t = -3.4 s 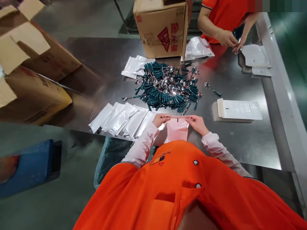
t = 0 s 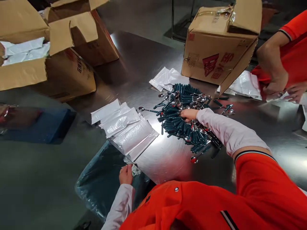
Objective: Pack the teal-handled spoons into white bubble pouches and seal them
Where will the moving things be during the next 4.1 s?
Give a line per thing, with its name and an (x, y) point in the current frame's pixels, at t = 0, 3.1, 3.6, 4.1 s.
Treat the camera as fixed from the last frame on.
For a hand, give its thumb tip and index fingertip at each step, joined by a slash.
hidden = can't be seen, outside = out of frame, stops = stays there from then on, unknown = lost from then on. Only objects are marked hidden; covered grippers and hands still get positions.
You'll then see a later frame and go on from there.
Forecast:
bunch of teal-handled spoons: (184, 118) (196, 192) (186, 183) (176, 165)
left hand: (130, 165)/(133, 166) (198, 191)/(192, 192) (193, 204)/(192, 190) (185, 166)/(185, 169)

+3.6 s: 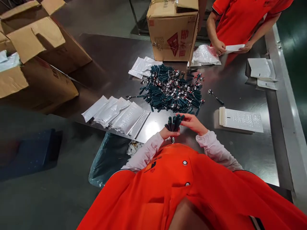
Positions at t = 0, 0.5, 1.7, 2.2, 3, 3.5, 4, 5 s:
white bubble pouch: (242, 120) (242, 120) (243, 116) (228, 124) (201, 129) (199, 128) (202, 133) (173, 133)
bunch of teal-handled spoons: (174, 125) (167, 123) (175, 127) (178, 131) (172, 131) (173, 134) (173, 132) hidden
left hand: (181, 135)/(180, 131) (173, 121)/(173, 123) (178, 132)/(178, 128) (180, 137)/(177, 130) (179, 137)/(175, 127) (178, 142)/(177, 130) (179, 139)/(178, 127) (182, 116)/(191, 108)
right hand: (180, 123)/(176, 115) (178, 111)/(181, 113) (227, 117)/(228, 117) (210, 121)/(209, 123) (181, 130)/(180, 130) (182, 131)/(181, 128) (183, 134)/(181, 134) (168, 121)/(170, 115)

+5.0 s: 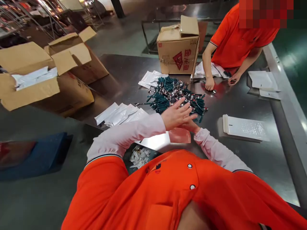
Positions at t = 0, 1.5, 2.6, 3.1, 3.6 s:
white bubble pouch: (177, 135) (179, 135) (182, 136) (131, 114) (128, 116)
left hand: (185, 119)/(193, 111) (173, 127)/(171, 125) (179, 132)/(177, 132) (133, 112)/(127, 110) (116, 148)/(105, 153)
right hand: (172, 124)/(174, 119) (184, 128)/(183, 127) (186, 126)/(188, 120) (185, 107)/(181, 104) (178, 106)/(168, 104)

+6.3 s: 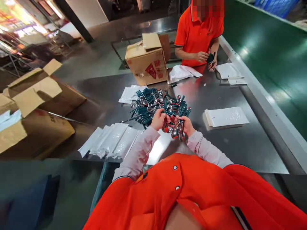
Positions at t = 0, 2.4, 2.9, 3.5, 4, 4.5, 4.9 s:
bunch of teal-handled spoons: (176, 121) (171, 137) (171, 137) (163, 133) (147, 130) (151, 129) (153, 131)
right hand: (178, 117)/(178, 118) (167, 129)/(163, 132) (165, 128)/(162, 132) (168, 127)/(169, 132) (165, 126)/(162, 127) (167, 127)/(165, 127) (165, 141)/(164, 142)

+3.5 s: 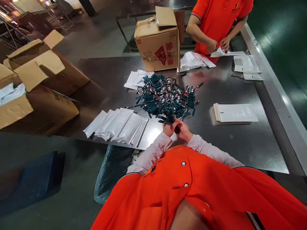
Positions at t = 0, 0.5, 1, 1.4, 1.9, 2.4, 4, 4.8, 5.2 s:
white bubble pouch: (236, 113) (236, 113) (236, 113) (236, 113) (236, 113) (236, 113) (236, 113) (204, 118) (196, 122)
bunch of teal-handled spoons: (170, 121) (157, 116) (160, 117) (161, 119) (176, 117) (179, 117) (182, 117) (183, 124) (170, 130)
left hand: (181, 120)/(176, 119) (166, 112)/(163, 115) (168, 115)/(164, 113) (166, 112)/(165, 114) (180, 126)/(179, 121) (184, 126)/(180, 116) (181, 127)/(180, 120) (181, 132)/(180, 125) (174, 131)/(170, 125)
right hand: (177, 116)/(176, 121) (175, 114)/(171, 116) (177, 115)/(174, 116) (173, 130)/(171, 131) (168, 120)/(175, 101) (176, 116)/(175, 105) (209, 103)/(204, 103) (192, 123)/(191, 120) (181, 125)/(178, 124)

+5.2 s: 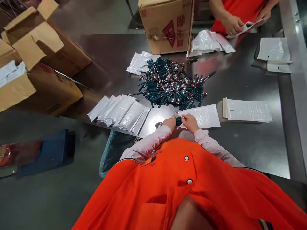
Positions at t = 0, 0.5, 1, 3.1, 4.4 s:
white bubble pouch: (201, 118) (201, 110) (190, 126) (170, 132) (169, 128)
bunch of teal-handled spoons: (172, 122) (170, 120) (162, 112) hidden hidden
left hand: (175, 124)/(172, 117) (175, 121)/(173, 117) (172, 114)/(172, 110) (173, 118)/(174, 117) (165, 118)/(162, 118)
right hand: (183, 119)/(181, 117) (177, 118)/(175, 117) (180, 125)/(176, 118) (174, 119)/(174, 117) (176, 118)/(176, 120)

